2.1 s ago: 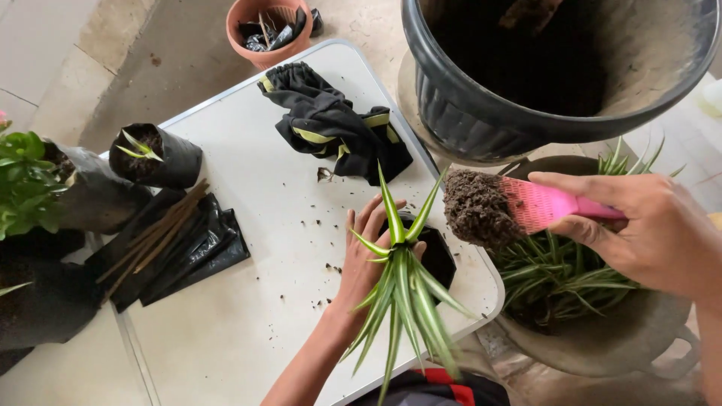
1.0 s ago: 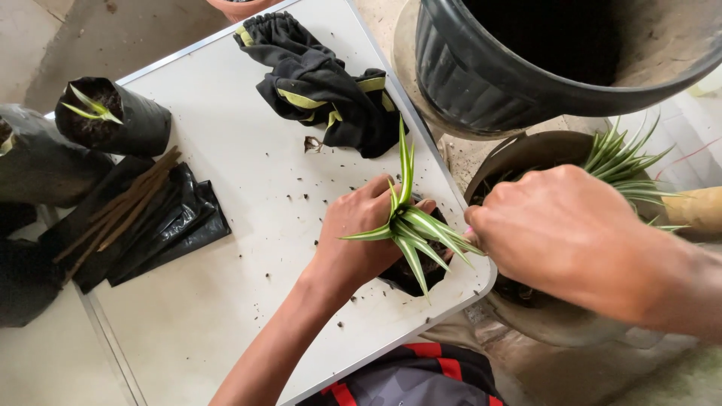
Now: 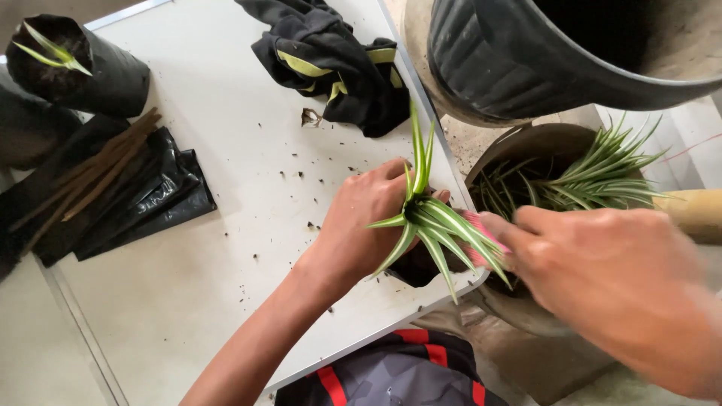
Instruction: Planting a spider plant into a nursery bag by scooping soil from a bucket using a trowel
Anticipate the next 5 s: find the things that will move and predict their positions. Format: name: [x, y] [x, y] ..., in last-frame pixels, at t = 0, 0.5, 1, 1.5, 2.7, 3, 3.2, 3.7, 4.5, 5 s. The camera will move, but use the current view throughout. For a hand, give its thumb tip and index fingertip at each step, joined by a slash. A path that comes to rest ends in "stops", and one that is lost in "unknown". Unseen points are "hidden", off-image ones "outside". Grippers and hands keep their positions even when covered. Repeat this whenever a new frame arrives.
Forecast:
bright pink garden trowel: [476, 235] [465, 251] [464, 248] [456, 236] [570, 219] outside outside outside outside outside
black plastic nursery bag: [422, 259] [421, 259] [423, 256] [418, 258] [404, 252] [394, 195] stops
left hand: [442, 193]/[418, 205] [443, 195]/[417, 206] [408, 199]/[410, 199] [444, 198]/[417, 199] [551, 236]/[517, 224] outside outside outside outside outside
right hand: [503, 256]/[501, 235] [511, 239]/[467, 231] [498, 263]/[457, 236] [492, 252]/[456, 232] [601, 240]/[581, 191] outside outside outside outside outside

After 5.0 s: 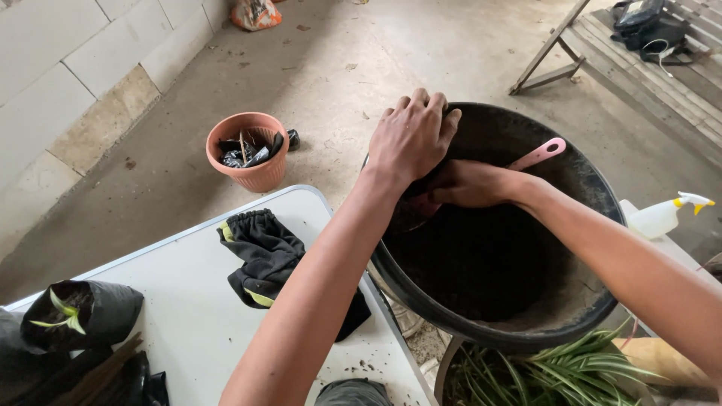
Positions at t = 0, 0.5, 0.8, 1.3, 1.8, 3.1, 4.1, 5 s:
bright pink garden trowel: [424, 205] [446, 195] [432, 219] [433, 214] [428, 214] [512, 186] outside outside
black plastic nursery bag: [353, 395] [353, 395] [353, 395] [353, 395] [353, 395] [353, 395] outside outside
left hand: [458, 114]/[441, 112] [459, 116]/[444, 118] [456, 109]/[443, 115] [459, 110]/[443, 120] [462, 113]/[447, 125] [264, 332]/[268, 297] outside outside
right hand: [429, 197]/[429, 208] [446, 181]/[456, 189] [434, 214]/[449, 223] [438, 207]/[431, 214] [434, 201]/[433, 216] [528, 172]/[504, 170] outside/[441, 405] outside

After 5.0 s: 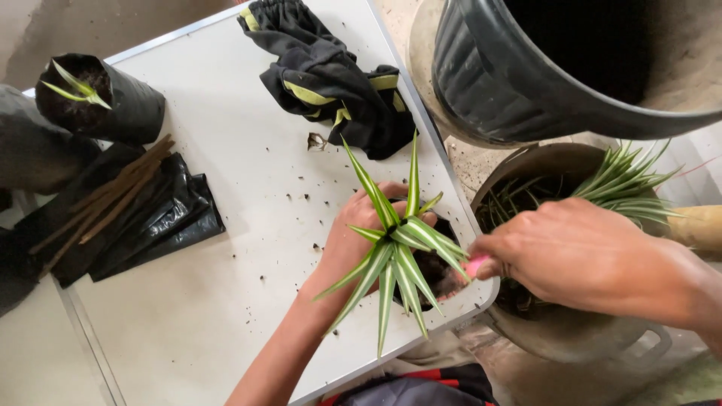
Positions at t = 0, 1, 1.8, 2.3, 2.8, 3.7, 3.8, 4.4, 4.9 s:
bright pink garden trowel: [474, 268] [479, 257] [463, 278] [479, 256] [505, 267] hidden hidden hidden outside
striped spider plant: [394, 235] [419, 245] [413, 238] [401, 248] [405, 259] hidden hidden hidden hidden
black plastic nursery bag: [426, 262] [428, 261] [422, 257] [410, 252] [400, 231] [391, 229] stops
left hand: [428, 231]/[429, 220] [438, 226]/[409, 229] [399, 247]/[394, 245] [430, 237]/[407, 251] [445, 260]/[424, 251] outside outside outside outside
right hand: [484, 265]/[489, 266] [494, 300]/[476, 240] [479, 288]/[470, 265] [494, 270]/[475, 241] [510, 290]/[479, 246] [529, 9]/[529, 7] [525, 11]/[524, 6] [529, 8]/[530, 10] outside/[541, 2]

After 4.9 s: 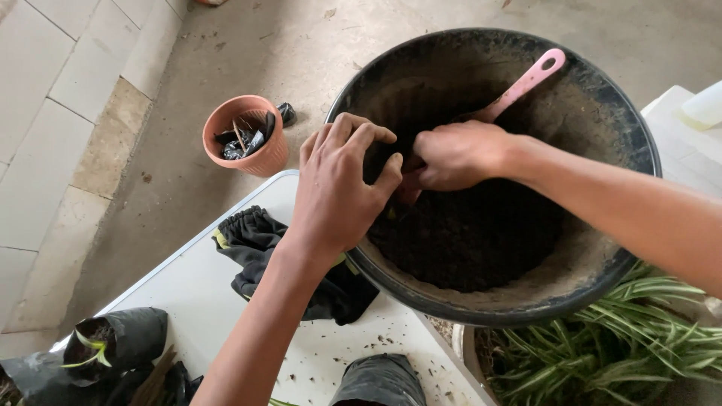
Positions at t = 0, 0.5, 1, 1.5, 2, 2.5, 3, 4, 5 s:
bright pink garden trowel: [408, 188] [423, 157] [481, 218] [473, 402] outside outside outside outside outside
black plastic nursery bag: [379, 383] [379, 383] [379, 383] [414, 405] outside outside outside outside [418, 405]
left hand: [397, 160]/[392, 143] [381, 148]/[380, 139] [249, 386]/[242, 347] outside outside outside outside outside outside/[331, 404]
right hand: [405, 191]/[426, 182] [419, 149]/[437, 160] [501, 235]/[477, 183] outside/[462, 362] outside/[455, 405] outside outside outside outside

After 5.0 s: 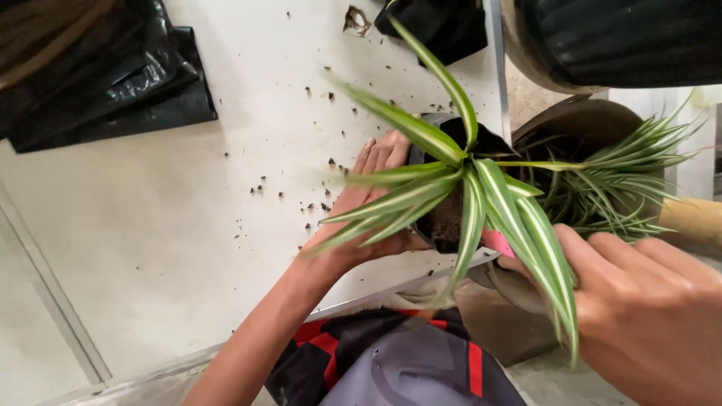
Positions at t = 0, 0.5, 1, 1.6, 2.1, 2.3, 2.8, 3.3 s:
bright pink garden trowel: [496, 241] [526, 229] [559, 215] [560, 239] [549, 245] [551, 243] [536, 213] [538, 199]
striped spider plant: [468, 167] [464, 170] [471, 174] [471, 174] [470, 180] [468, 185] [459, 202] [459, 203]
left hand: [429, 246]/[407, 139] [438, 219]/[412, 145] [451, 253]/[474, 244] [390, 215]/[382, 210] [534, 175]/[551, 161] [559, 174]/[542, 169] [518, 125]/[494, 148] [506, 133]/[493, 125]
right hand: [505, 268]/[543, 258] [558, 245]/[578, 242] [602, 204]/[550, 197] [613, 267]/[582, 223] [580, 275]/[570, 226] [573, 275]/[577, 227] [574, 272]/[561, 221] [582, 243]/[560, 199]

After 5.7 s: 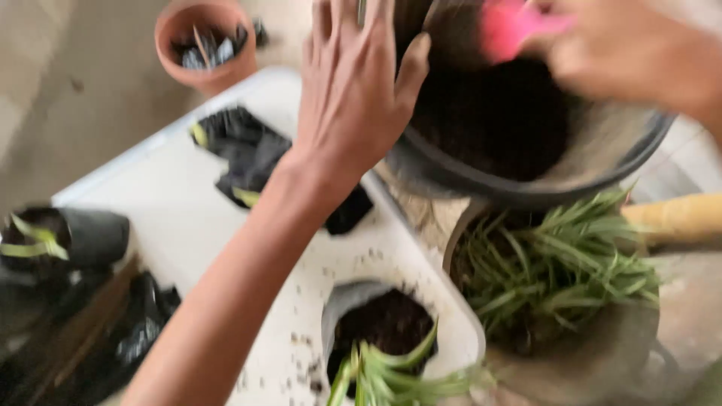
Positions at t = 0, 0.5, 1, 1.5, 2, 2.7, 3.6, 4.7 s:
bright pink garden trowel: [510, 28] [466, 56] [430, 80] [449, 78] [446, 84] [452, 88] [456, 76] [457, 92]
right hand: [520, 67]/[516, 41] [456, 75]/[464, 78] [440, 84]/[458, 86] [449, 71]/[453, 79] [437, 58]/[449, 85] [441, 68]/[450, 90] [462, 60]/[444, 74] [461, 67]/[441, 80]

